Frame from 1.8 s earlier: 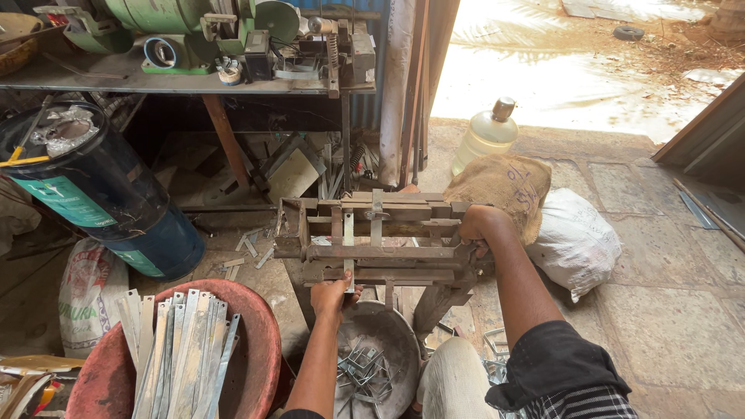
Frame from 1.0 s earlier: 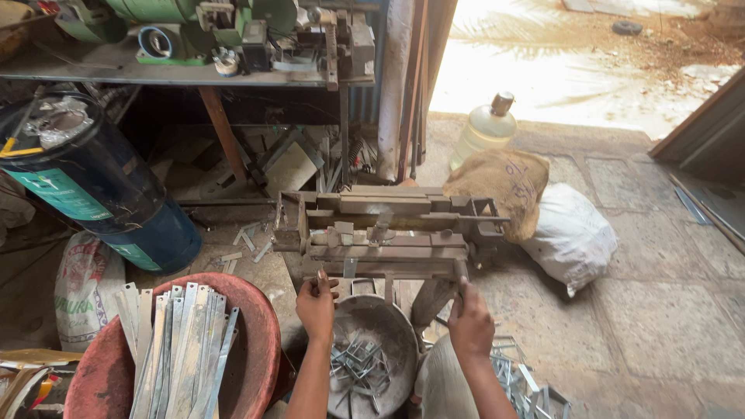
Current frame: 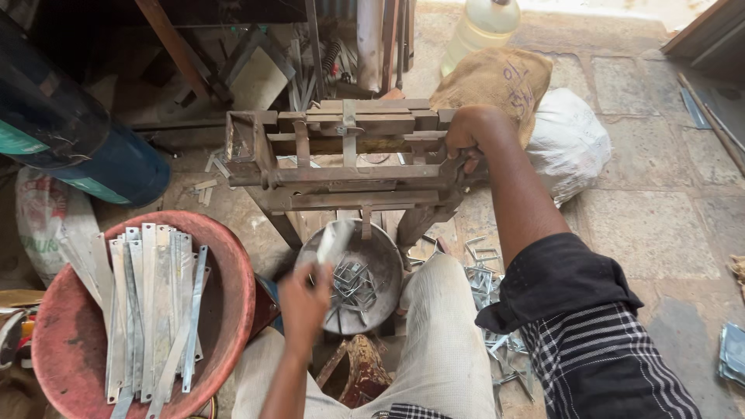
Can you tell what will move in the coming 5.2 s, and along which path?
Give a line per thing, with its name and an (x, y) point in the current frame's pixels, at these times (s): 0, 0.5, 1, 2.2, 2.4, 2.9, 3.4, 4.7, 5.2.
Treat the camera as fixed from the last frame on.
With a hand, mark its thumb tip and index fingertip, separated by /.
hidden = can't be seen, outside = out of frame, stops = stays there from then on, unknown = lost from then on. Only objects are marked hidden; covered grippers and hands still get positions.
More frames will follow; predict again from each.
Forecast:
galvanized metal strip: (333, 244) (349, 262) hidden hidden hidden hidden hidden hidden hidden
galvanized metal strip: hidden hidden (169, 370) (329, 265) (325, 258) (328, 208) (326, 209) (308, 256) (326, 207)
metal bending machine lever: (456, 157) (456, 166) stops
left hand: (327, 267)/(330, 280) (360, 302)/(353, 274) (196, 333)/(168, 328) (331, 289)/(329, 275) (328, 271)/(326, 262) (326, 219)/(337, 223) (326, 217)/(336, 221) (321, 270)/(326, 273) (327, 223)/(335, 235)

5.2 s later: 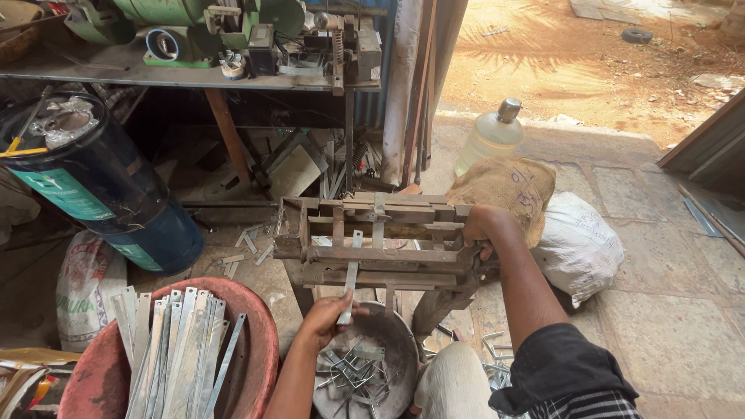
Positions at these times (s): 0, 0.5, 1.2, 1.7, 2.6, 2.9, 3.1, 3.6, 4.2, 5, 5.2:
galvanized metal strip: (350, 277) (351, 256) (352, 255) (353, 253) (350, 263) (376, 369) (364, 364) hidden hidden hidden hidden
galvanized metal strip: (223, 370) (223, 370) (223, 370) (223, 370) (223, 370) (223, 370) (223, 370) (223, 370) (208, 376) (354, 330) (353, 329)
metal bending machine lever: (471, 248) (470, 250) (472, 252) (480, 264) (472, 247) (472, 244) (472, 243) (470, 246) stops
left hand: (350, 293)/(356, 305) (349, 284)/(356, 290) (353, 283)/(355, 288) (345, 279)/(349, 291) (352, 283)/(349, 287) (372, 381)/(363, 378) (375, 386)/(367, 383) (268, 355)/(257, 345) (212, 397)/(201, 394) (354, 348)/(358, 348) (354, 351)/(359, 351)
right hand: (471, 242)/(477, 246) (471, 245)/(479, 248) (472, 247)/(477, 248) (470, 266)/(480, 260) (466, 241)/(474, 244) (469, 237)/(478, 243) (468, 237)/(480, 242) (469, 237)/(478, 240) (474, 242)/(479, 247) stops

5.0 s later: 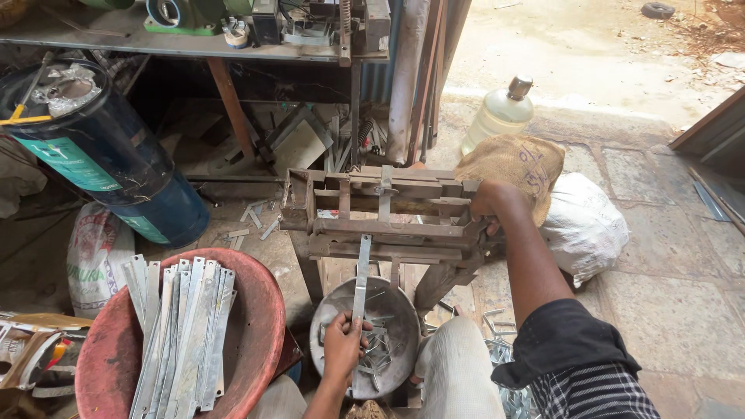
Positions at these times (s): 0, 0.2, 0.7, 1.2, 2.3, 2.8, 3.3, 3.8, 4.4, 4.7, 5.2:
galvanized metal strip: (360, 300) (359, 300) (358, 303) (354, 295) (355, 248) (355, 262) (356, 239) (328, 297) (356, 250) (354, 229) (354, 227)
metal bending machine lever: (477, 226) (476, 224) (476, 223) (476, 222) (479, 222) (471, 259) (480, 224) stops
left hand: (360, 318)/(363, 318) (359, 321)/(364, 321) (359, 324)/(364, 321) (354, 318)/(360, 318) (355, 259)/(363, 262) (327, 260)/(333, 258) (361, 259)/(353, 237) (338, 301)/(334, 302) (360, 271)/(362, 280) (357, 251)/(361, 258) (359, 247)/(363, 258)
right hand: (476, 219)/(482, 221) (479, 217)/(483, 221) (476, 217)/(482, 217) (477, 215)/(481, 217) (477, 217)/(481, 219) (467, 275)/(475, 268) (479, 219)/(485, 221) stops

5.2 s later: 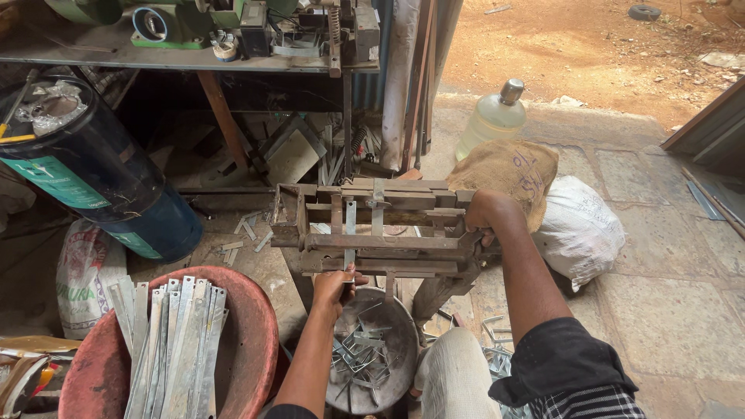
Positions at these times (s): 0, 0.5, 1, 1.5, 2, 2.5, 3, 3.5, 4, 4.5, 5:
galvanized metal strip: (349, 242) (350, 239) (351, 237) (379, 358) hidden hidden hidden hidden hidden hidden hidden
galvanized metal strip: hidden hidden hidden hidden hidden (207, 362) (271, 345) (349, 315) (353, 270) (349, 266) (350, 278)
metal bending machine lever: (473, 235) (477, 259) (481, 241) (477, 230) (478, 232) (480, 231) (481, 236) (476, 238) (476, 237) (481, 246) (469, 270)
left hand: (355, 263)/(359, 274) (343, 261)/(354, 278) (346, 251)/(354, 250) (376, 371)/(368, 368) (344, 330)/(336, 312) (214, 390)/(196, 385) (268, 375)/(273, 367) (348, 336)/(357, 339) (352, 285)/(361, 286) (348, 283)/(359, 286) (324, 288)/(326, 273)
right hand: (473, 228)/(482, 233) (470, 267)/(479, 260) (477, 240)/(484, 236) (475, 222)/(486, 228) (475, 224)/(487, 228) (476, 224)/(485, 227) (480, 226)/(488, 231) (478, 228)/(484, 234) (476, 229)/(482, 235) (470, 244)/(485, 239) (467, 285)/(475, 278)

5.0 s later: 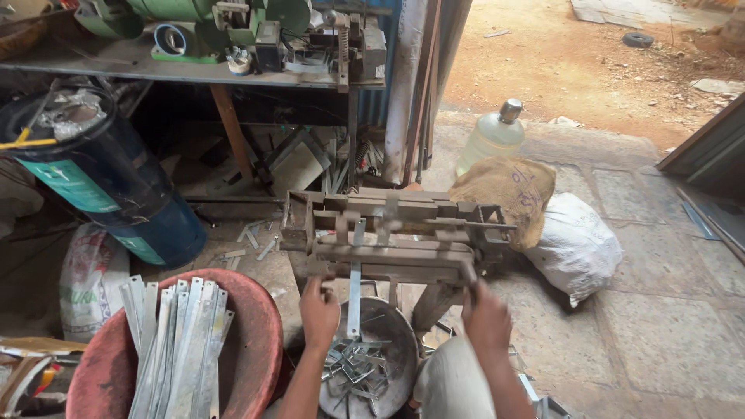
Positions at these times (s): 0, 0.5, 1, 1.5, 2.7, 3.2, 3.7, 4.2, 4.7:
galvanized metal strip: (355, 282) (350, 280) (357, 309) (357, 300) (359, 245) (358, 252) (358, 252) (358, 240) (361, 312)
metal bending machine lever: (469, 276) (477, 243) (475, 244) (476, 245) (479, 245) (475, 275) (465, 275) (478, 256) (470, 238)
left hand: (329, 291)/(332, 276) (351, 292)/(339, 280) (360, 332)/(367, 332) (360, 316)/(365, 322) (360, 266)/(362, 276) (329, 270)/(339, 279) (325, 259)/(336, 264) (356, 261)/(360, 264) (355, 334)/(354, 345)
right hand: (467, 290)/(475, 284) (474, 233)/(483, 239) (475, 236)/(482, 242) (474, 236)/(484, 244) (480, 234)/(483, 235) (472, 283)/(478, 284) (463, 293)/(470, 284) (465, 258)/(475, 253) (469, 232)/(480, 238)

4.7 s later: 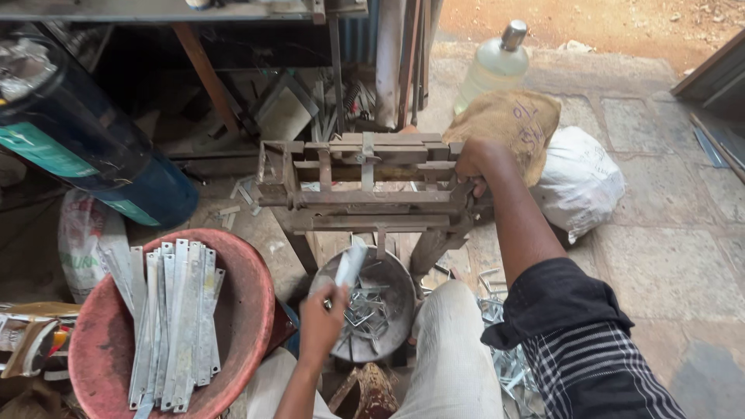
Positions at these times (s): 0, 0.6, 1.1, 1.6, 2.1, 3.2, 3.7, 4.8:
galvanized metal strip: (348, 268) (371, 283) hidden hidden hidden hidden hidden hidden
galvanized metal strip: hidden hidden hidden (209, 323) (214, 322) (338, 274) (348, 270) (341, 227)
metal bending machine lever: (464, 185) (467, 190) (470, 190) (468, 193) (471, 194) (468, 193) (467, 194) (474, 204)
left hand: (344, 289)/(344, 300) (305, 290)/(294, 272) (219, 335)/(193, 334) (209, 340)/(203, 338) (222, 341)/(204, 342) (341, 294)/(341, 284) (349, 279)/(354, 278) (342, 237)/(351, 237)
right hand: (463, 179)/(475, 185) (466, 179)/(475, 185) (469, 182)/(477, 185) (468, 182)/(476, 186) (470, 184)/(475, 186) (467, 184)/(472, 187) (470, 185)/(474, 190) (465, 208)/(475, 201)

